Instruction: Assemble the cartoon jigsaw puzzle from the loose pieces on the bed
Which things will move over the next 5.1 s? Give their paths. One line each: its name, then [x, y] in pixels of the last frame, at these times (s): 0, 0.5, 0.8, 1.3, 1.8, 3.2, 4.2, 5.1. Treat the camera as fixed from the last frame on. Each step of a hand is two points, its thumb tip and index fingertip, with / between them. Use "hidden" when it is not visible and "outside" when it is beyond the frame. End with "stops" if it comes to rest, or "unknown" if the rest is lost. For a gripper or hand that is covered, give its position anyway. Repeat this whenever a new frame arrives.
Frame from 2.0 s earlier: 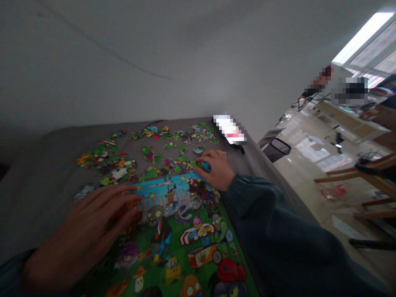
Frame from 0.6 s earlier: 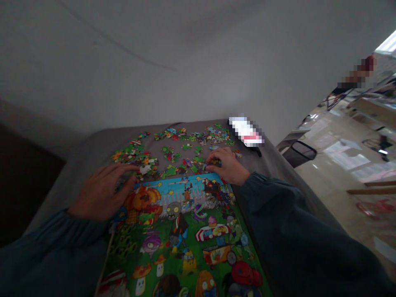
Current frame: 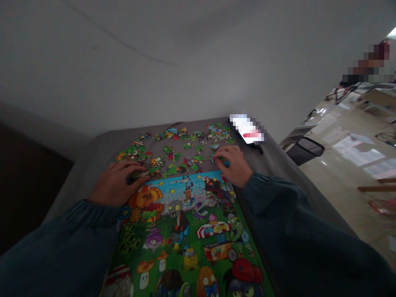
dark green and black puzzle piece: hidden hidden hidden hidden hidden [183, 165] [166, 281] [169, 282]
left hand: [149, 175]/[145, 172] [147, 180]/[142, 175] [143, 178]/[142, 175] [138, 179]/[141, 175] [138, 180]/[140, 176] [137, 172]/[138, 165] [169, 238]/[181, 204] [170, 234]/[179, 203]
right hand: [217, 159]/[212, 160] [217, 162]/[211, 163] [217, 163]/[211, 163] [217, 164]/[211, 165] [217, 164]/[211, 166] [182, 172]/[178, 166] [165, 284]/[162, 282] [171, 280]/[167, 279]

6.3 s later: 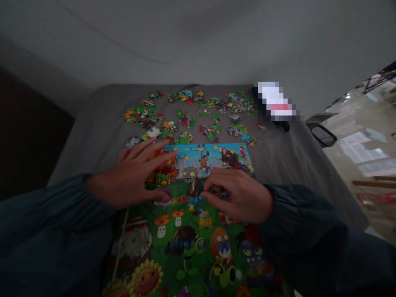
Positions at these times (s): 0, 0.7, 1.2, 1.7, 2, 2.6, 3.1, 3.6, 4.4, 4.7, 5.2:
right hand: [202, 194]/[207, 197] [201, 202]/[201, 203] [202, 203]/[202, 205] [201, 203]/[201, 205] [201, 204]/[201, 205] [201, 203]/[201, 205] [201, 204]/[200, 205] [201, 203]/[200, 205] [202, 204]/[201, 206] [201, 203]/[201, 206] [203, 194]/[201, 195]

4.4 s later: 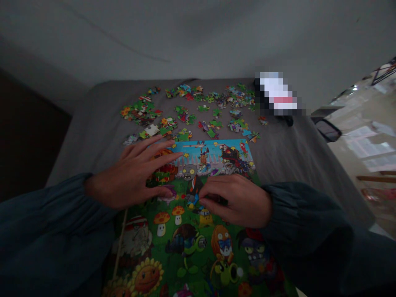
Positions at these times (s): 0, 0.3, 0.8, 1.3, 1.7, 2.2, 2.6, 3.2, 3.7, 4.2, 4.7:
left hand: [171, 191]/[182, 153] [172, 191]/[181, 154] [143, 137]/[144, 127] [149, 135]/[143, 128] [138, 124]/[129, 115] [155, 126]/[150, 118] [146, 110]/[143, 105] [122, 106]/[120, 103] [164, 116]/[163, 112] [178, 96]/[173, 91] [175, 97]/[171, 92]
right hand: [201, 203]/[201, 204] [200, 202]/[200, 204] [202, 192]/[201, 193] [223, 146]/[221, 149] [219, 153]/[218, 155] [218, 156]/[215, 159] [217, 159]/[215, 160] [216, 160]/[213, 161] [215, 161]/[213, 162] [215, 160]/[213, 162] [219, 151]/[216, 153]

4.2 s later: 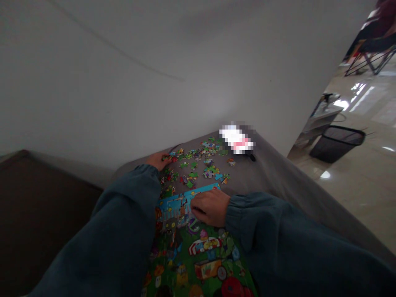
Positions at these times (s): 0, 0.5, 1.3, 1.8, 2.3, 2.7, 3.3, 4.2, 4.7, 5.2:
puzzle piece with orange mushroom cap: hidden [164, 159] [130, 189] [147, 197] [164, 216] [163, 225] [158, 227] [158, 238] [161, 246] [167, 252]
green puzzle piece with white and orange mushroom: hidden hidden [204, 150] [200, 157] [172, 216] [168, 221] [163, 219] [165, 240] [167, 251] [175, 252]
left hand: [171, 159]/[169, 156] [169, 161]/[167, 158] [132, 186]/[134, 200] [146, 200]/[145, 205] [162, 219]/[161, 235] [164, 225]/[165, 236] [157, 223]/[166, 203] [162, 242]/[156, 259] [166, 251]/[151, 268] [172, 261]/[162, 276]
right hand: [193, 211]/[194, 212] [195, 201]/[194, 203] [201, 154]/[204, 149] [200, 160]/[201, 160] [165, 223]/[167, 218] [165, 225]/[165, 217] [158, 224]/[170, 222] [158, 252]/[180, 245] [161, 263]/[181, 253] [171, 270]/[184, 254]

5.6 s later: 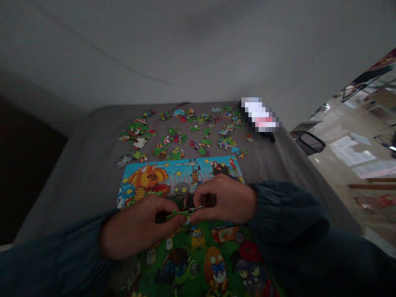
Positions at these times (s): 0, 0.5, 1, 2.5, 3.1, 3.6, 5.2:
puzzle piece with orange mushroom cap: [179, 214] [163, 182] [188, 196] [165, 179] [174, 192] [172, 190] [177, 189]
green puzzle piece with white and orange mushroom: [192, 212] [188, 195] hidden [183, 195] [189, 203] [186, 200] [191, 181]
left hand: [188, 217]/[165, 233] [176, 174]/[176, 185] [186, 191]/[197, 189] [175, 186]/[170, 180] [184, 201]/[181, 188] [186, 199]/[179, 193] [190, 200]/[183, 203]
right hand: [189, 227]/[200, 214] [189, 209]/[196, 194] [180, 220]/[188, 216] [181, 210]/[194, 200] [184, 218]/[202, 204] [183, 211]/[189, 200] [188, 182]/[197, 190]

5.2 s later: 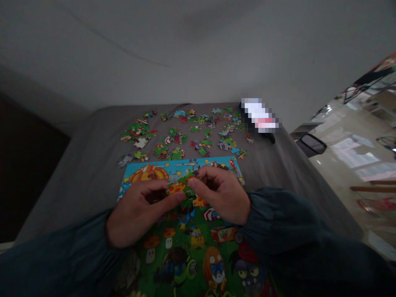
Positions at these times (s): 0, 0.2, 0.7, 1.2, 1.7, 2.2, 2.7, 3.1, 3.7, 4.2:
puzzle piece with orange mushroom cap: [176, 189] [176, 190] [173, 186] [171, 187] [175, 190] [176, 189] [176, 188] [175, 184] [170, 181] [168, 181]
green puzzle piece with white and orange mushroom: [191, 181] [190, 181] [189, 180] [195, 169] [196, 173] [194, 183] [193, 190] [193, 181] [195, 176] [194, 176]
left hand: [189, 200]/[182, 203] [187, 199]/[180, 204] [185, 192]/[173, 203] [182, 194]/[168, 207] [187, 198]/[174, 207] [181, 193]/[179, 203] [181, 192]/[176, 202] [180, 189]/[167, 205] [178, 184]/[165, 198] [175, 185]/[162, 199]
right hand: [187, 182]/[196, 190] [186, 184]/[193, 191] [186, 184]/[196, 193] [189, 173]/[198, 185] [187, 176]/[194, 182] [179, 196]/[186, 191] [185, 197]/[191, 208] [183, 186]/[194, 196] [190, 179]/[197, 192] [188, 180]/[197, 191]

